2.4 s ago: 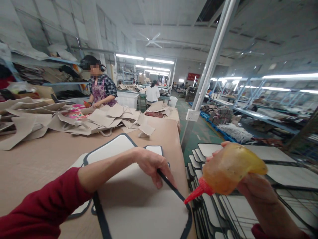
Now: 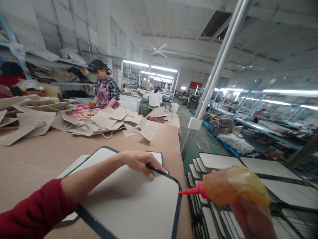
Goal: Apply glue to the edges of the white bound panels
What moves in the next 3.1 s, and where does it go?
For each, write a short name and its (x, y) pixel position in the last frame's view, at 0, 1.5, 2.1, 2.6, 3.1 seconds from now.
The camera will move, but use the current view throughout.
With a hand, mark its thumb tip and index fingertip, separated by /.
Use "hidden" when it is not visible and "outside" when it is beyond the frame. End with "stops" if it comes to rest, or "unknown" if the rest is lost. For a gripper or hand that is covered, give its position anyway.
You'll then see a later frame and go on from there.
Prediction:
glue squeeze bottle with red nozzle: (232, 187) (226, 194) (225, 195) (227, 199) hidden
white panel with dark binding: (128, 194) (125, 184) (123, 182) (125, 185) (128, 187)
left hand: (154, 186)/(166, 177) (151, 167)/(161, 163) (147, 164)/(158, 159) unknown
right hand: (238, 192)/(233, 171) (227, 197)/(224, 176) (228, 203)/(229, 184) (229, 203)/(238, 192) unknown

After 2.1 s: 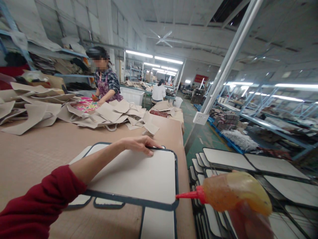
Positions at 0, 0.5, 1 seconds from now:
white panel with dark binding: (129, 174) (132, 176) (134, 179)
right hand: (236, 199)/(238, 180) (238, 199)/(247, 189) unknown

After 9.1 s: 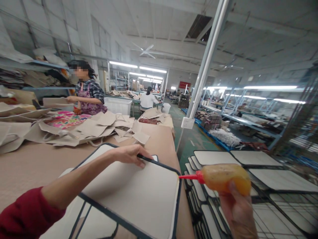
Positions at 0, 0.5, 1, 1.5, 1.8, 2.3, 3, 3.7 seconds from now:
glue squeeze bottle with red nozzle: (223, 179) (227, 183) (227, 188) (228, 193) (226, 195) (222, 196) (221, 197) (212, 193)
white panel with dark binding: (127, 187) (128, 190) (129, 192) (129, 192) (127, 191) (123, 185) (131, 185) (136, 186)
left hand: (146, 171)/(153, 164) (146, 172)/(155, 165) (147, 173)/(154, 165) (145, 171)/(152, 165) (144, 170)/(151, 164) (138, 167)/(146, 165) (141, 163)/(147, 158) (146, 162)/(150, 158)
right hand: (229, 177)/(231, 171) (235, 183)/(236, 175) (232, 190)/(233, 180) (232, 196)/(231, 174) (229, 201)/(228, 175) (225, 201)/(225, 179) (219, 197)/(236, 191) (208, 191)/(226, 184)

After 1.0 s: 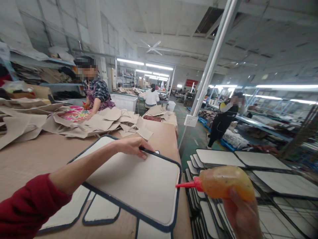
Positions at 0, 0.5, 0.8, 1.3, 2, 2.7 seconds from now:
glue squeeze bottle with red nozzle: (224, 183) (224, 186) (222, 189) (218, 190) (217, 190) (208, 186)
white panel with dark binding: (130, 178) (130, 178) (128, 176) (125, 172) (133, 174) (137, 175)
left hand: (147, 163)/(155, 157) (146, 161)/(153, 157) (144, 160)/(152, 156) (140, 157)/(147, 156) (142, 155)/(149, 151) (147, 154)/(151, 152)
right hand: (228, 184)/(230, 175) (227, 189)/(229, 170) (224, 193)/(226, 171) (220, 193)/(223, 175) (215, 189)/(233, 187) (204, 183)/(223, 179)

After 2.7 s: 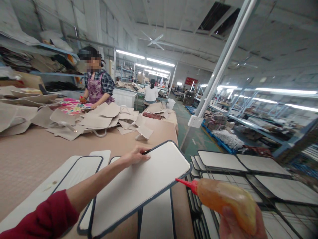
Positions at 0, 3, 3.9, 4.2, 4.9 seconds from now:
glue squeeze bottle with red nozzle: (225, 200) hidden (257, 177) (261, 188) (260, 199)
white panel with dark binding: (142, 183) (159, 159) (141, 190) (141, 189) (142, 184)
left hand: (153, 159)/(157, 155) (160, 144)/(162, 141) (154, 166)/(161, 163) (156, 165)/(163, 162) (156, 163)/(163, 159)

